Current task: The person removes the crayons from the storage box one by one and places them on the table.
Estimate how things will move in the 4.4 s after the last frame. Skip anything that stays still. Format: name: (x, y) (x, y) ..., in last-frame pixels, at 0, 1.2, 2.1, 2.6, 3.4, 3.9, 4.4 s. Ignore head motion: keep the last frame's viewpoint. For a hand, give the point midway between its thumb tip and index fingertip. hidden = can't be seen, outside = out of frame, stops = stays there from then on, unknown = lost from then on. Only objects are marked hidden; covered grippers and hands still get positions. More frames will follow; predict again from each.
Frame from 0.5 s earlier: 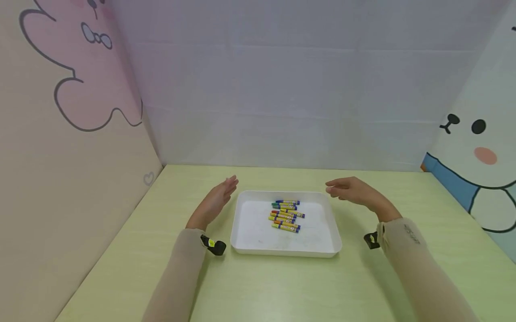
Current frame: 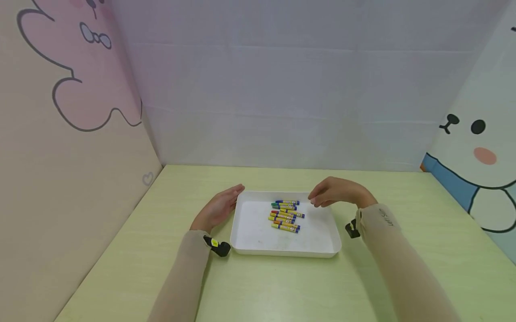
yellow-green crayon: (293, 213) (293, 213) (293, 212) (293, 209) (304, 203) (314, 196) (329, 192)
right hand: (310, 202) (299, 213) (299, 215) (300, 212) (310, 205) (320, 197) (335, 193)

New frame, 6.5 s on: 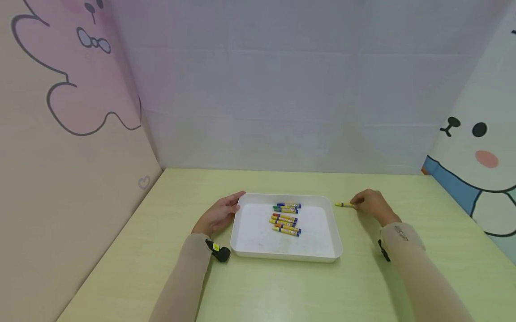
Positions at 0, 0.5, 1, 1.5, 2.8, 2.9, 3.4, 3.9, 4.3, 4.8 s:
right hand: (352, 206) (354, 203) (352, 199) (344, 187) (302, 196) (301, 197) (294, 205) (293, 210) stops

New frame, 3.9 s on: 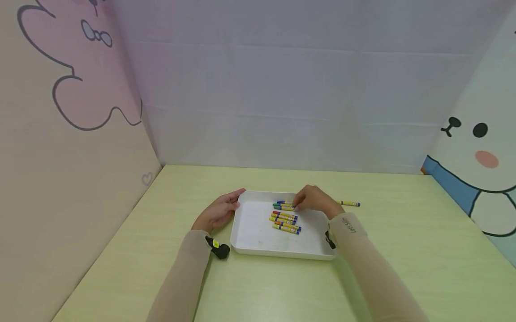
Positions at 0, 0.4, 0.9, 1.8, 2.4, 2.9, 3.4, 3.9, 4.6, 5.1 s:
gray-blue crayon: (285, 208) (285, 209) (286, 209) (286, 207) (290, 202) (300, 199) (315, 194) (329, 193) (344, 197) (346, 204)
right hand: (293, 208) (293, 210) (293, 211) (293, 208) (298, 202) (307, 198) (323, 195) (336, 195) (352, 200) (354, 205)

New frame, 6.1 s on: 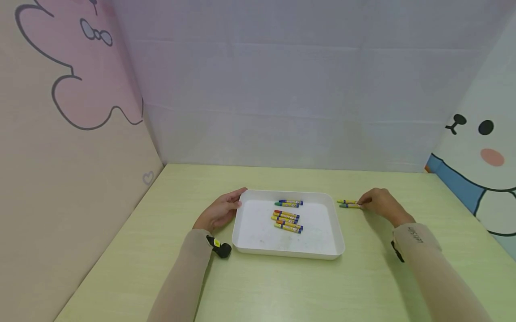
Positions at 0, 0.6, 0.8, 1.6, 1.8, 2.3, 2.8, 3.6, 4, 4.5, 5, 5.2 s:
right hand: (358, 207) (358, 207) (358, 207) (356, 200) (351, 198) (341, 192) (327, 190) (305, 194) (298, 196) (294, 200) (293, 204) (293, 205)

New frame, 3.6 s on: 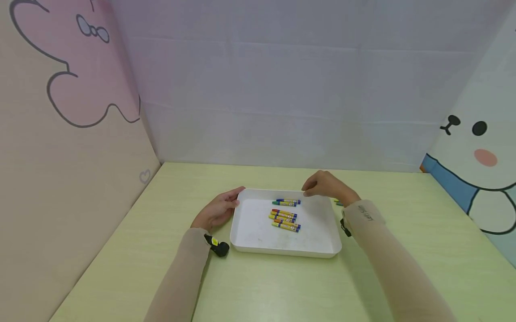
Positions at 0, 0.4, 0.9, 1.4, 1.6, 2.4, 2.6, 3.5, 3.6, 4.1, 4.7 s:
right hand: (302, 193) (296, 195) (292, 199) (291, 203) (291, 204) (291, 207) (290, 207) (290, 208) (290, 208) (291, 205) (298, 202)

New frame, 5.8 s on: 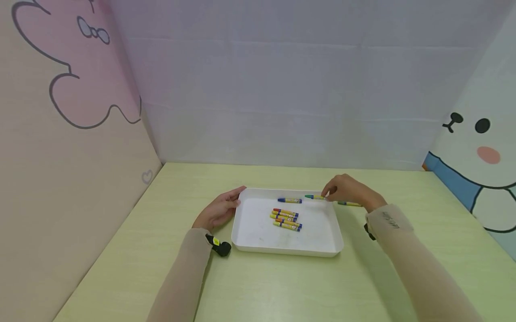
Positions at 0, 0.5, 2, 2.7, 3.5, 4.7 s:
green crayon: (317, 198) (328, 197) (347, 203) (350, 207) stops
right hand: (323, 199) (335, 199) (353, 205) (355, 207) (355, 208) (333, 189)

